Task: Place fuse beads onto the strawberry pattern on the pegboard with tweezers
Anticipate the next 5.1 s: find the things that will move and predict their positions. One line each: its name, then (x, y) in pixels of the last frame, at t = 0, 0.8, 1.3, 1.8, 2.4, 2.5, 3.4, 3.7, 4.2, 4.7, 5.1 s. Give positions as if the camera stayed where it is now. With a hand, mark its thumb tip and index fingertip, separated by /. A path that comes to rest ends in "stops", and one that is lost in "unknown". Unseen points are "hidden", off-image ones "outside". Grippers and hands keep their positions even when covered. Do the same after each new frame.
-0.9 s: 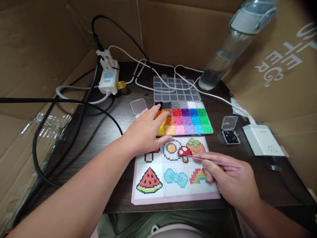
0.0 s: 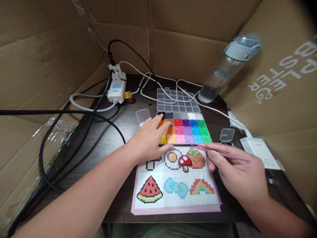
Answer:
pink tweezers: (223, 153) (190, 132) (189, 132) (188, 132) (188, 132) (188, 132) (192, 131) (205, 135) (223, 169) (216, 171) (215, 172)
right hand: (208, 150)/(202, 144) (180, 131)/(177, 130) (178, 131)/(176, 131) (178, 132)/(175, 132) (178, 132)/(176, 133) (178, 132)/(176, 133) (180, 131)/(178, 131) (191, 133)/(187, 131) (208, 165)/(201, 164) (204, 169)/(197, 169) (202, 169)/(197, 169)

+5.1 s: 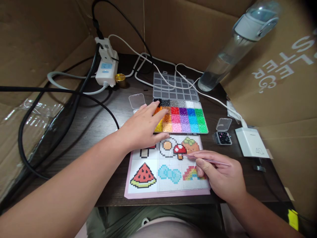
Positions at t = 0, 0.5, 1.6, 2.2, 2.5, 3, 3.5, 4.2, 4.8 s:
pink tweezers: (208, 160) (208, 160) (197, 118) (188, 120) (187, 120) (185, 119) (185, 119) (185, 119) (189, 118)
right hand: (196, 157)/(190, 158) (196, 157)/(190, 157) (185, 115)/(181, 115) (178, 118)/(175, 118) (178, 119)/(174, 118) (175, 117)/(172, 116) (175, 117)/(172, 117) (175, 116)/(173, 117) (179, 115)/(177, 116)

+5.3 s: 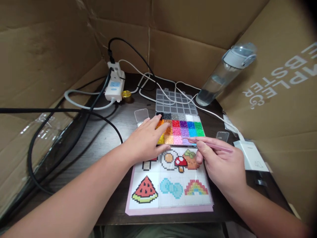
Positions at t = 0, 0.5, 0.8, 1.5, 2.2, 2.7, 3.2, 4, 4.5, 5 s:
pink tweezers: (209, 144) (211, 174) (211, 174) (210, 174) (211, 174) (213, 172) (212, 137) (188, 133) stops
right hand: (197, 142)/(191, 140) (201, 170)/(194, 169) (200, 171)/(193, 171) (199, 170)/(192, 170) (199, 171)/(192, 170) (202, 170)/(195, 168) (198, 134)/(193, 131) (177, 131)/(174, 131) stops

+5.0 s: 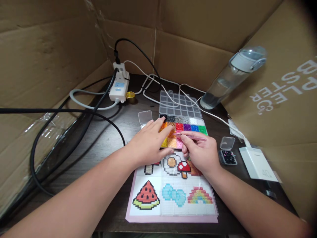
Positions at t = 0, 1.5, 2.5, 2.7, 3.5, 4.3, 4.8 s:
pink tweezers: (191, 136) (190, 136) (191, 137) (191, 138) (222, 151) (215, 181) (213, 181)
right hand: (180, 134)/(178, 134) (179, 134)/(177, 134) (180, 135)/(177, 135) (181, 136)/(179, 136) (205, 148)/(200, 144) (202, 177)/(195, 175) (201, 177)/(194, 174)

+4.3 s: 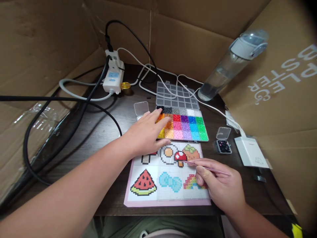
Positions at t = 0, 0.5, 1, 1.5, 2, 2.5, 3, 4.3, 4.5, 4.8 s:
pink tweezers: (209, 168) (207, 168) (208, 168) (217, 165) (217, 131) (189, 126) (187, 127) stops
right hand: (197, 165)/(190, 164) (196, 165)/(189, 163) (196, 165)/(190, 163) (205, 160)/(200, 155) (203, 128)/(199, 124) (180, 124)/(177, 124) (177, 126)/(174, 124) stops

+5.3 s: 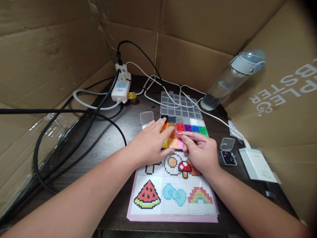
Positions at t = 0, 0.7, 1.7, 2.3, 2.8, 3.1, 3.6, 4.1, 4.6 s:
pink tweezers: (191, 136) (191, 136) (195, 137) (231, 168) (217, 179) stops
right hand: (181, 135)/(178, 133) (182, 134)/(179, 134) (185, 135)/(182, 134) (211, 161)/(206, 155) (205, 176)/(198, 172) (205, 177)/(200, 173) (205, 177)/(200, 174) stops

